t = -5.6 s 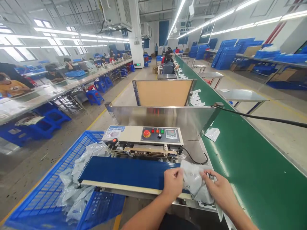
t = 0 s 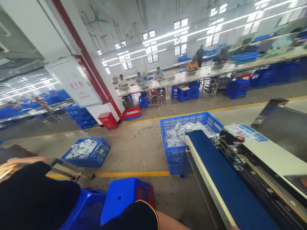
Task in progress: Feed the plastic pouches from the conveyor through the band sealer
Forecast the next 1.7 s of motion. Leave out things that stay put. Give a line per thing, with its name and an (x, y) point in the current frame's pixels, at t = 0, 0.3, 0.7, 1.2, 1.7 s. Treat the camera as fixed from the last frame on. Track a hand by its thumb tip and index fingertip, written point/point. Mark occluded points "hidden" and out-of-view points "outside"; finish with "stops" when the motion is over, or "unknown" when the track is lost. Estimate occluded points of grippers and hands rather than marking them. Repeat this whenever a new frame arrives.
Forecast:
white plastic pouch: hidden outside outside (287, 223) (287, 223)

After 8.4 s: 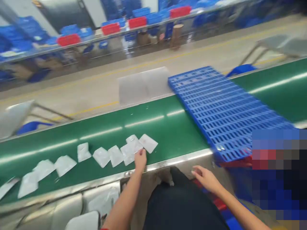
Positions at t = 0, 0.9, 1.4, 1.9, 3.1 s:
bunch of white plastic pouches: (138, 146) (142, 143) (144, 154) (139, 183) outside
white plastic pouch: (115, 155) (115, 155) (126, 155) (99, 212) outside
left hand: (145, 149)/(143, 149) (131, 176)/(131, 176) (128, 149)/(128, 149) (123, 185)/(128, 181) outside
right hand: (191, 171)/(189, 168) (141, 140)/(141, 139) (142, 150)/(144, 150) (138, 176)/(138, 172) outside

